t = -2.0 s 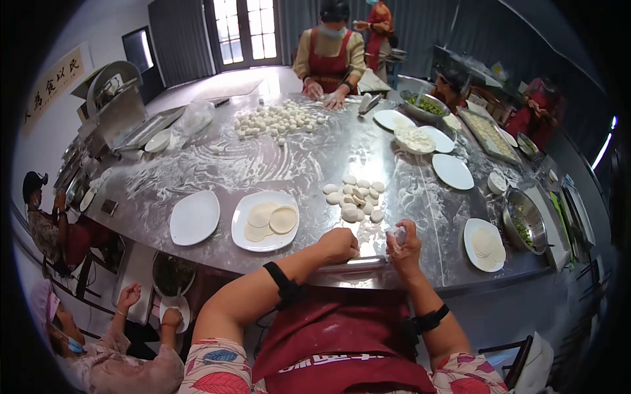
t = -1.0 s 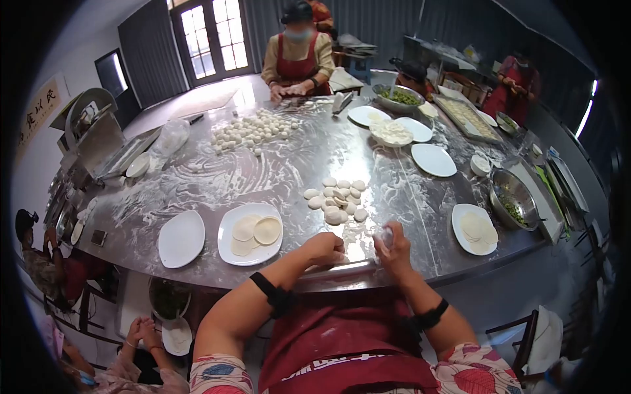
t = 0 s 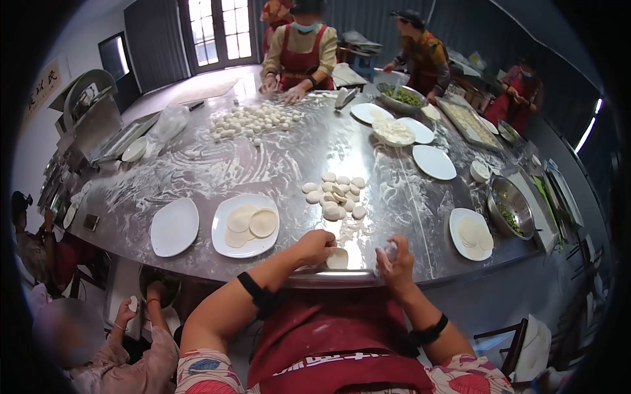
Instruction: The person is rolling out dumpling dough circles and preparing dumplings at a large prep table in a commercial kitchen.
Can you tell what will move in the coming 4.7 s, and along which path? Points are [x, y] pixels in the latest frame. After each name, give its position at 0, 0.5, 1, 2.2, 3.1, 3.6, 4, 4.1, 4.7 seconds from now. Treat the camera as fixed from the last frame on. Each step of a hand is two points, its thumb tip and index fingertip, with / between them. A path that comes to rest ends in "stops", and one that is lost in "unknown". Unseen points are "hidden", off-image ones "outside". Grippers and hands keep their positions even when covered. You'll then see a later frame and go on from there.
metal rolling pin with handle: [337, 277] [336, 277] [334, 279] [332, 266] [325, 277] [326, 276] [330, 276] [331, 276] [336, 270]
round dumpling dough piece: [337, 259] [336, 259] [336, 258] [337, 252] [324, 254] [245, 223] stops
round dumpling dough piece: [331, 212] [331, 212] [331, 212] [331, 212] [331, 212] [331, 212] [337, 213] [342, 225] [335, 255]
left hand: [338, 251]/[332, 249] [329, 254]/[329, 249] [327, 257]/[328, 252] [335, 251]/[333, 247] [321, 248]/[321, 243] [308, 215]/[311, 201] [338, 223]/[342, 217] [340, 231]/[343, 224] [335, 255]/[335, 250]
right hand: [377, 251]/[389, 241] [377, 251]/[389, 239] [380, 246]/[390, 235] [375, 228]/[384, 219] [379, 249]/[389, 241] [379, 248]/[389, 238] [380, 248]/[390, 239] [380, 249]/[390, 240] [374, 236]/[384, 228]

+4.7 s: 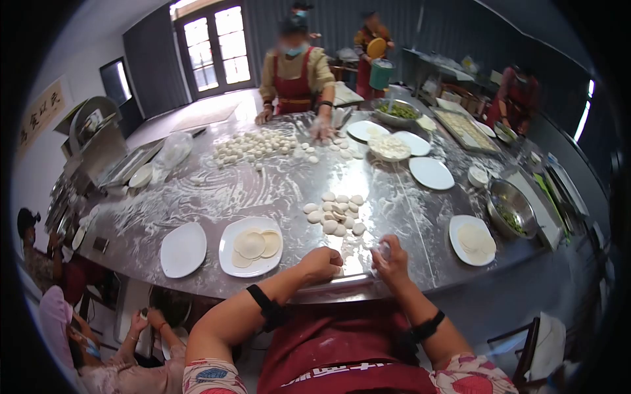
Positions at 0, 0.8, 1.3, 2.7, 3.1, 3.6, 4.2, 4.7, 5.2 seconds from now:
right hand: [372, 250]/[381, 242] [375, 263]/[386, 251] [374, 253]/[385, 240] [374, 249]/[383, 238] [377, 265]/[388, 253] [378, 268]/[388, 256] [379, 272]/[390, 261] [379, 264]/[388, 254] [379, 262]/[388, 249]

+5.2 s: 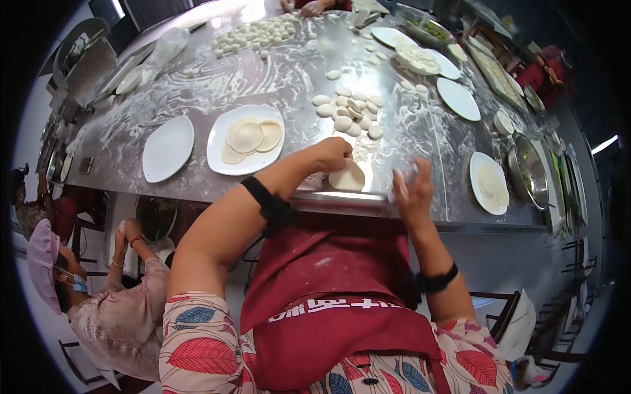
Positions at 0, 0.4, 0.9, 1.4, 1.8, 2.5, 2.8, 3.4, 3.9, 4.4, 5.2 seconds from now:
metal rolling pin with handle: [342, 202] [343, 179] [342, 185] [340, 185] [328, 200] [333, 200] [336, 200] [342, 204] [348, 188] [347, 184] [342, 204]
round dumpling dough piece: [347, 177] [351, 168] [350, 170] [347, 169] [278, 139] [252, 133] stops
round dumpling dough piece: [325, 110] [325, 110] [325, 110] [325, 110] [325, 110] [324, 108] [345, 170] [347, 182] [349, 176] [348, 169] [351, 177]
left hand: [346, 164]/[345, 163] [353, 161]/[351, 161] [349, 166]/[348, 162] [341, 169]/[338, 163] [271, 131]/[271, 125] [322, 121]/[321, 111] [349, 165]/[348, 157] [352, 171]/[352, 164] [350, 172]/[351, 167] [347, 170]/[347, 166] [350, 166]/[350, 163]
right hand: [398, 175]/[412, 163] [388, 136]/[400, 126] [390, 146]/[405, 134] [391, 146]/[403, 133] [397, 178]/[411, 167] [399, 179]/[413, 169] [397, 171]/[412, 161] [398, 174]/[412, 164] [393, 154]/[406, 145] [389, 146]/[404, 135] [396, 181]/[412, 171]

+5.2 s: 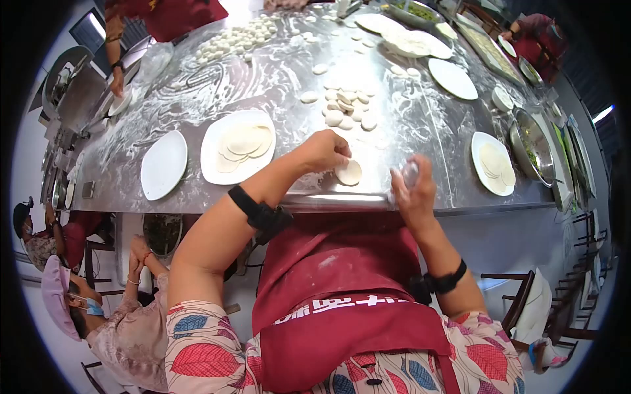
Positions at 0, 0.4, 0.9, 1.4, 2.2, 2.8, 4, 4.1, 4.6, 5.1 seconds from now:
metal rolling pin with handle: [340, 202] [349, 198] [354, 205] [351, 202] [341, 194] [338, 197] [329, 192] [354, 190] [349, 170] [329, 168]
round dumpling dough piece: [348, 172] [348, 175] [349, 176] [347, 174] [348, 170] [346, 176] [237, 141] stops
left hand: [345, 161]/[345, 158] [345, 165]/[343, 162] [345, 166]/[342, 166] [341, 170]/[336, 169] [345, 162]/[342, 160] [342, 165]/[343, 163] [279, 150]/[270, 131] [336, 201]/[336, 177] [332, 182]/[338, 164] [322, 175]/[328, 160]
right hand: [394, 173]/[409, 160] [397, 164]/[412, 150] [396, 167]/[412, 153] [395, 170]/[411, 157] [392, 158]/[406, 143] [392, 158]/[408, 144] [390, 154]/[405, 136] [387, 155]/[409, 126] [427, 217]/[446, 207] [429, 217]/[438, 212]

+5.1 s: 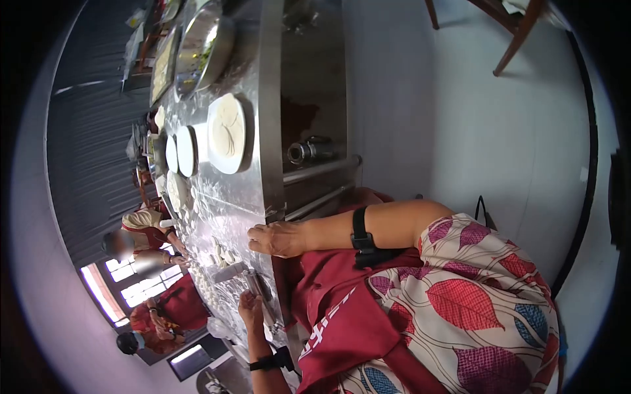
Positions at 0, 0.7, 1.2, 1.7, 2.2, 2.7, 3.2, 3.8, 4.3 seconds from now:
metal rolling pin with handle: [256, 291] [258, 297] [257, 297] [257, 298] [257, 294] [253, 290] [254, 311] [260, 304] [257, 303]
left hand: [259, 297]/[251, 291] [258, 298]/[251, 293] [257, 299]/[250, 293] [257, 300]/[251, 294] [260, 298]/[249, 292] [258, 299]/[249, 293] [256, 307]/[246, 304] [226, 287]/[229, 287] [227, 277]/[226, 280]
right hand: [269, 249]/[261, 245] [263, 250]/[260, 247] [262, 251]/[260, 247] [261, 252]/[260, 248] [265, 249]/[257, 248] [241, 264]/[212, 242] [223, 291]/[214, 284] [222, 276]/[219, 275] [221, 277]/[219, 277]

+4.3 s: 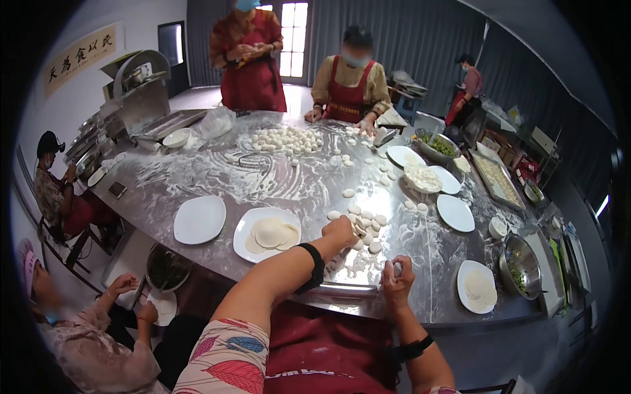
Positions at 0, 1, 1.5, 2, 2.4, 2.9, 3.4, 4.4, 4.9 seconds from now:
round dumpling dough piece: [355, 242] [343, 274] [339, 279] [345, 280] [343, 282] [346, 277] stops
left hand: [359, 241]/[343, 226] [347, 272]/[349, 268] [341, 274]/[341, 270] [346, 277]/[345, 272] [344, 277]/[344, 273] [345, 275]/[345, 272] [350, 274]/[346, 271] [345, 276]/[346, 273] [342, 273]/[344, 270]
right hand: [389, 262]/[393, 263] [390, 281]/[397, 274] [386, 271]/[393, 266] [387, 266]/[394, 259] [387, 266]/[396, 261] [385, 258]/[394, 251] [383, 257]/[392, 250] [385, 279]/[396, 270] [386, 280]/[398, 270]

